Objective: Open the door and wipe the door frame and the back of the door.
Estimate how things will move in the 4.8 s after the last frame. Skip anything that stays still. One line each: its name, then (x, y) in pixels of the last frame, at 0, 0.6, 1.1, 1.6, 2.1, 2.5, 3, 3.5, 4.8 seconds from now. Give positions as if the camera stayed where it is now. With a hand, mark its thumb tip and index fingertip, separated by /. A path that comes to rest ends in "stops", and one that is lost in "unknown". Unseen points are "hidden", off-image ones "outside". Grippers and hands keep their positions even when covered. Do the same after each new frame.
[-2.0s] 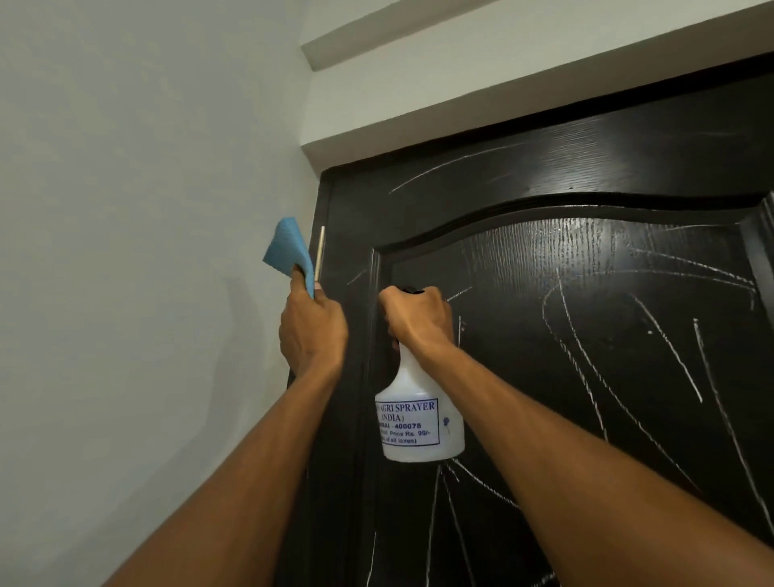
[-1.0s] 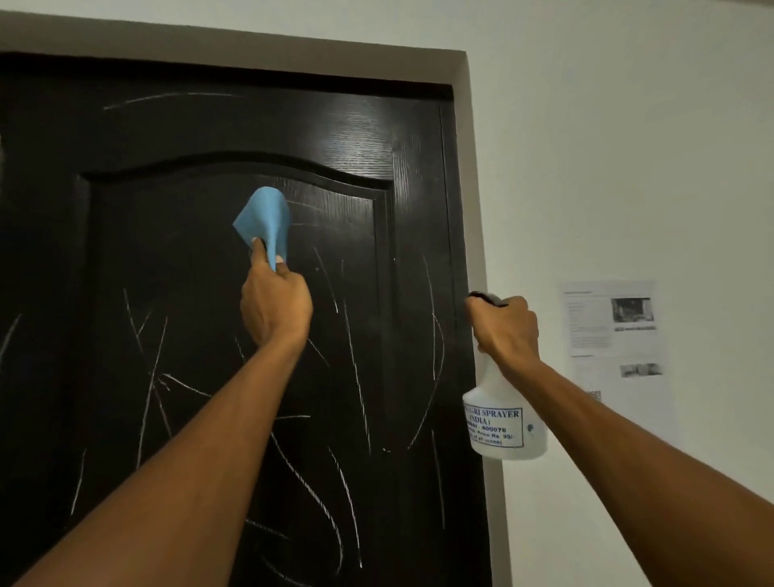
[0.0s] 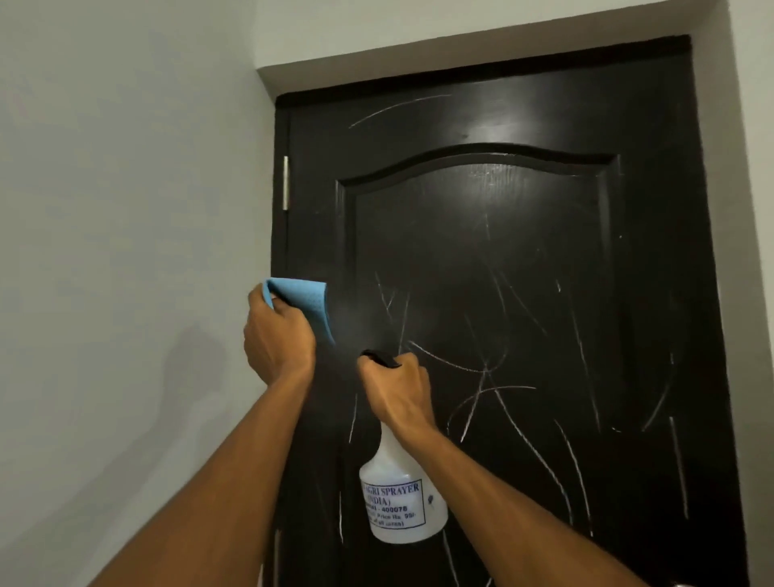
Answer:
blue cleaning cloth: (302, 300) (290, 356) (434, 383) (478, 420) (384, 494) (304, 562) outside outside outside
white spray bottle with black trigger: (400, 477) (434, 533) outside outside outside outside outside outside outside
left hand: (269, 299)/(264, 289) (260, 351)/(259, 350) (413, 380)/(405, 372) (458, 418)/(447, 409) (358, 494)/(353, 484) (278, 568)/(274, 554) outside outside outside
right hand: (361, 360)/(366, 376) (417, 411)/(427, 426) (654, 462)/(654, 480) (669, 537)/(676, 561) outside outside outside outside outside

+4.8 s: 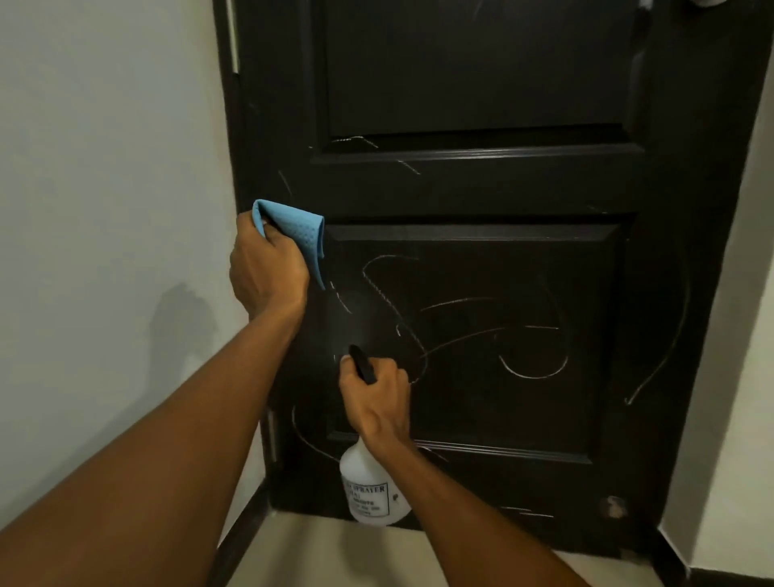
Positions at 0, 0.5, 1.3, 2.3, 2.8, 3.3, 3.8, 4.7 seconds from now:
blue cleaning cloth: (296, 229) (311, 279) (443, 352) (338, 288) outside outside outside outside
white spray bottle with black trigger: (373, 467) (395, 578) outside (402, 422) (434, 98) outside outside outside
left hand: (259, 218)/(260, 217) (277, 270)/(280, 267) (417, 345)/(414, 338) (311, 281)/(315, 287) unknown
right hand: (344, 356)/(349, 372) (369, 455)/(375, 472) (637, 539)/(630, 561) (403, 395)/(405, 397) unknown

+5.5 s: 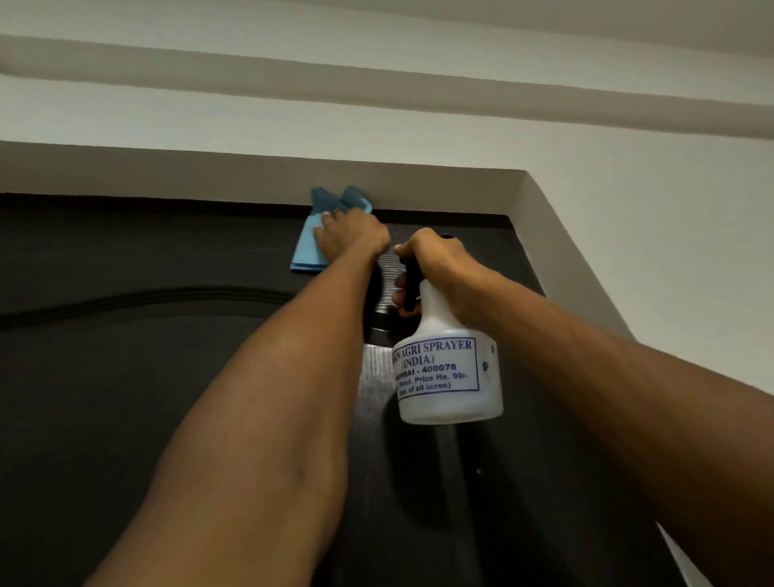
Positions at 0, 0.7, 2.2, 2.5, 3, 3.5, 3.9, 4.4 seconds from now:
blue cleaning cloth: (329, 228) (430, 247) (357, 262) (454, 281) (385, 329) outside outside outside
white spray bottle with black trigger: (444, 351) (520, 354) (506, 353) (590, 355) (500, 376) (225, 397) (135, 439) (222, 430)
left hand: (369, 230)/(355, 222) (447, 275)/(464, 240) (394, 280)/(371, 246) (480, 311)/(484, 268) (353, 353)/(414, 326) outside outside outside
right hand: (402, 253)/(396, 265) (475, 260)/(470, 261) (450, 249)/(444, 262) (521, 252)/(515, 267) (425, 263)/(424, 281) (169, 268)/(171, 285) (72, 298)/(79, 316) (153, 269)/(150, 291)

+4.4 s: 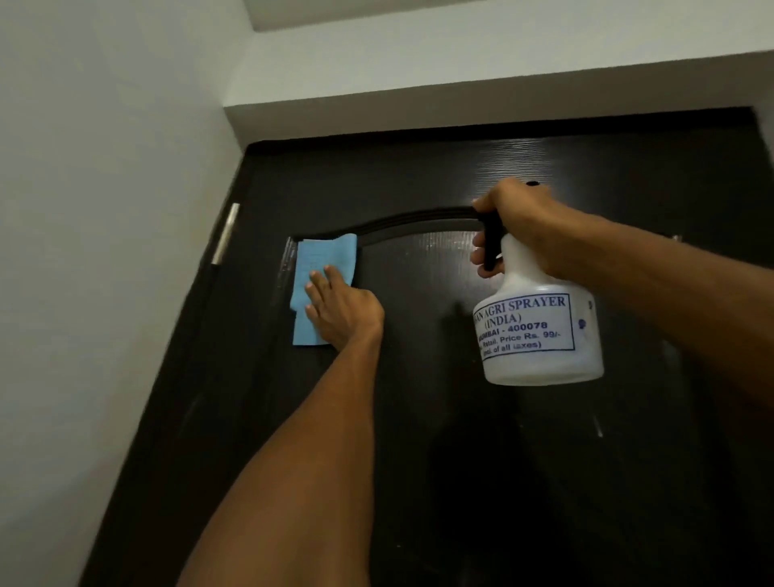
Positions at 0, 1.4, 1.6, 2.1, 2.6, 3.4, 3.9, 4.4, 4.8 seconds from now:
blue cleaning cloth: (323, 283) (335, 247) (287, 272) (523, 254) (721, 263) outside (471, 296) (604, 467) (409, 282)
white spray bottle with black trigger: (533, 310) (619, 325) (595, 323) outside outside outside outside outside (680, 406)
left hand: (349, 292)/(322, 262) (327, 278)/(349, 236) (294, 307)/(292, 258) (551, 273)/(525, 230) (742, 303)/(752, 243) (695, 490)/outside (444, 343)/(477, 295) (563, 494)/(630, 480) (390, 299)/(437, 279)
right hand: (479, 205)/(474, 221) (555, 221)/(550, 238) (537, 217)/(533, 233) (741, 215)/(729, 235) outside outside (692, 279)/(684, 294) (664, 286)/(658, 304) (592, 280)/(586, 294)

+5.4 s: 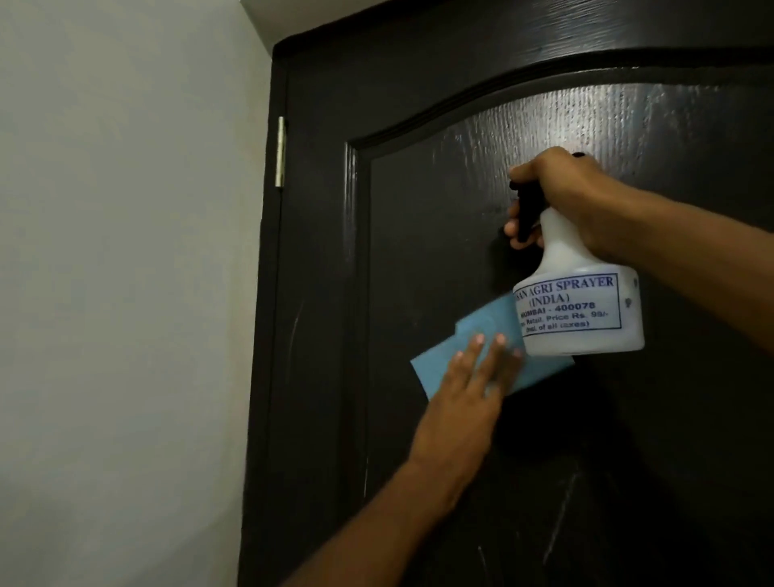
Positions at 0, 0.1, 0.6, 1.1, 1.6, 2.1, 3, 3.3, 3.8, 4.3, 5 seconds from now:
blue cleaning cloth: (487, 349) (520, 404) (399, 266) (303, 266) (279, 420) (597, 376) (444, 397) (387, 410) (407, 469) outside outside
white spray bottle with black trigger: (574, 283) (552, 293) (490, 298) (441, 322) (453, 338) outside (747, 422) (543, 503) outside outside outside
left hand: (483, 414)/(516, 352) (496, 450)/(539, 407) (351, 283)/(407, 274) (316, 318)/(304, 256) (314, 435)/(266, 408) (649, 435)/(596, 368) (420, 452)/(462, 400) (392, 491)/(392, 408) (472, 519)/(415, 460) outside outside
right hand: (515, 174)/(507, 188) (491, 187)/(486, 203) (427, 194)/(427, 221) (384, 224)/(385, 241) (390, 239)/(390, 253) (660, 203)/(648, 217) (630, 276)/(624, 302) (468, 349)/(465, 387) (707, 420)/(693, 472) outside outside

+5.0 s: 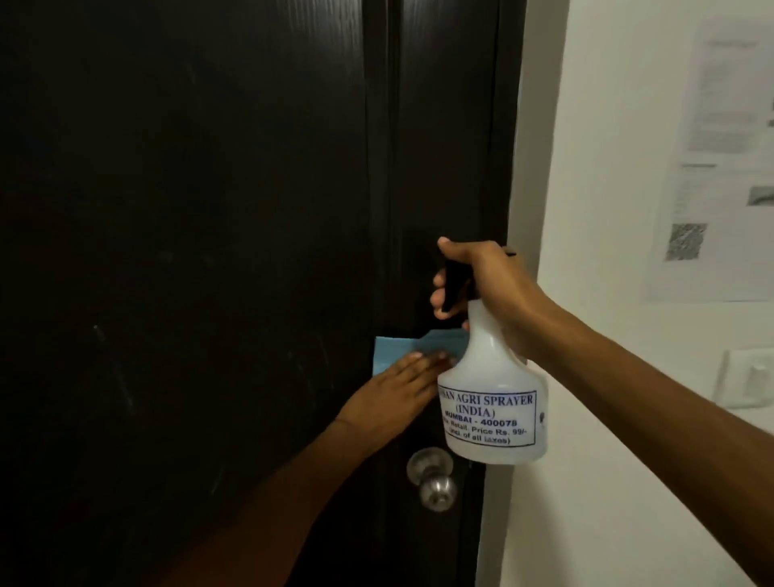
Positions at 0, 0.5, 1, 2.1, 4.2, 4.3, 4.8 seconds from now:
blue cleaning cloth: (417, 352) (378, 376) outside (126, 341) (367, 436) (366, 440) (129, 462)
white spray bottle with black trigger: (491, 381) (449, 451) (264, 369) (153, 402) (429, 570) (439, 583) outside
left hand: (415, 397)/(440, 371) (336, 391)/(382, 388) outside (75, 389)/(122, 343) (370, 481)/(389, 439) (343, 486)/(376, 440) (88, 505)/(145, 461)
right hand: (440, 240)/(431, 281) (400, 309)/(394, 348) (211, 212)/(212, 253) (52, 253)/(107, 299) (351, 372)/(344, 421) (364, 381)/(355, 433) (141, 450)/(129, 497)

